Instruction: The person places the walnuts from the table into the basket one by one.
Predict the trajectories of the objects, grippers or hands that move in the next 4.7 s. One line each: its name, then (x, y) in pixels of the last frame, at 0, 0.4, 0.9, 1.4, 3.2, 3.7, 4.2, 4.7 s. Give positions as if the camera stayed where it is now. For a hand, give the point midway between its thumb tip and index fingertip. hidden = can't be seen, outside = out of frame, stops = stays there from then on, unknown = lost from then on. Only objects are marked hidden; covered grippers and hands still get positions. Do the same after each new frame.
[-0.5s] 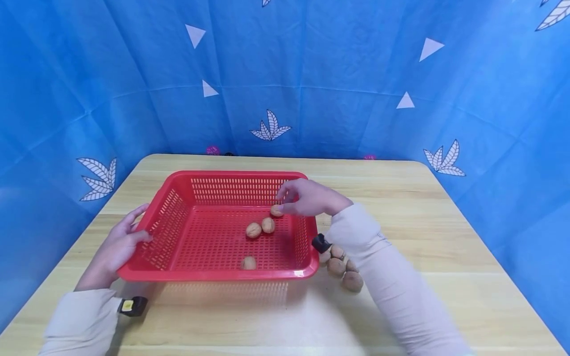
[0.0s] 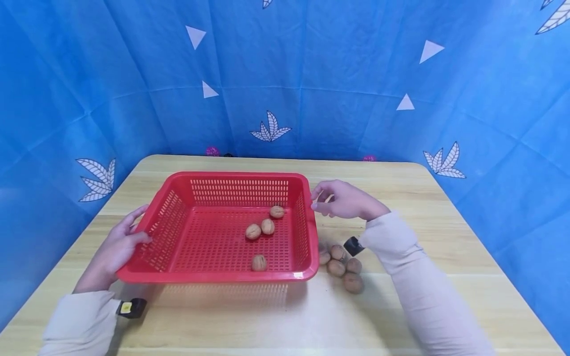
walnut: (338, 252) (338, 252) (337, 252) (338, 252) (304, 206) (284, 211) (287, 215) (286, 215)
right hand: (309, 207) (328, 225) (331, 249) (330, 254) (295, 206) (278, 213) stops

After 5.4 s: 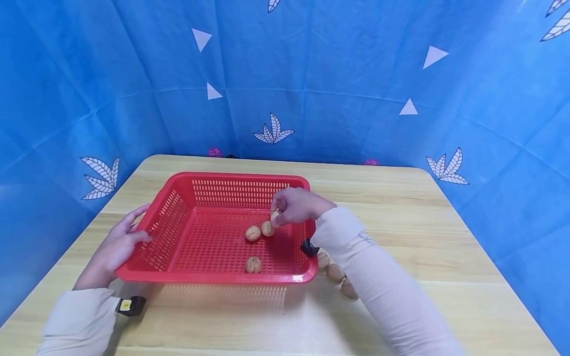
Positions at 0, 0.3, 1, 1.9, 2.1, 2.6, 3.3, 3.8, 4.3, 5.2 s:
walnut: (276, 218) (263, 264) stops
walnut: (323, 259) (323, 259) (323, 259) (323, 259) (323, 259) (323, 259) (325, 242) (327, 221) (325, 213) (311, 200)
right hand: (269, 219) (269, 217) (286, 207) (322, 232) (321, 239) (311, 258) (317, 244) (319, 222) (318, 213) (303, 199)

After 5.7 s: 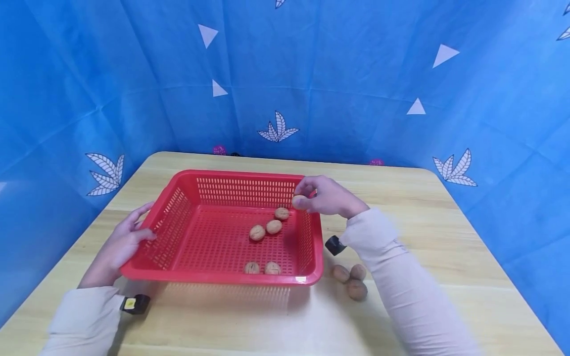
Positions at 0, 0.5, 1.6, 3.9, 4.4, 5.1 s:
walnut: (300, 202) (286, 210) (258, 249) stops
walnut: (358, 272) (358, 272) hidden (357, 265) (357, 243) (343, 209)
right hand: (290, 201) (276, 211) (270, 215) (350, 267) (350, 244) (334, 209)

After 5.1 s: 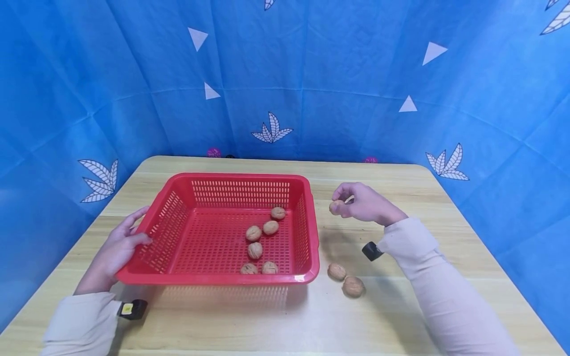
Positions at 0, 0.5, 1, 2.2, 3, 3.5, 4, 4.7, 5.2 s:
walnut: (337, 207) (317, 197) (296, 197) (272, 220) (283, 244) stops
walnut: (337, 271) (337, 271) (337, 271) (337, 271) (337, 271) (337, 271) (337, 271) (337, 268) (336, 232)
right hand: (329, 207) (308, 197) (287, 197) (263, 219) (280, 207) (320, 216) (326, 257) (327, 265) (325, 229)

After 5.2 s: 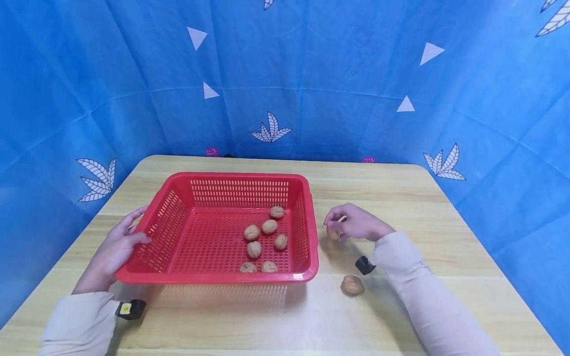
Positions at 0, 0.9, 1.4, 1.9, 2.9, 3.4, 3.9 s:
walnut: (335, 231) (296, 198) (273, 202) (201, 226) stops
right hand: (324, 228) (286, 194) (264, 198) (257, 194) (306, 202) (338, 244) (339, 285)

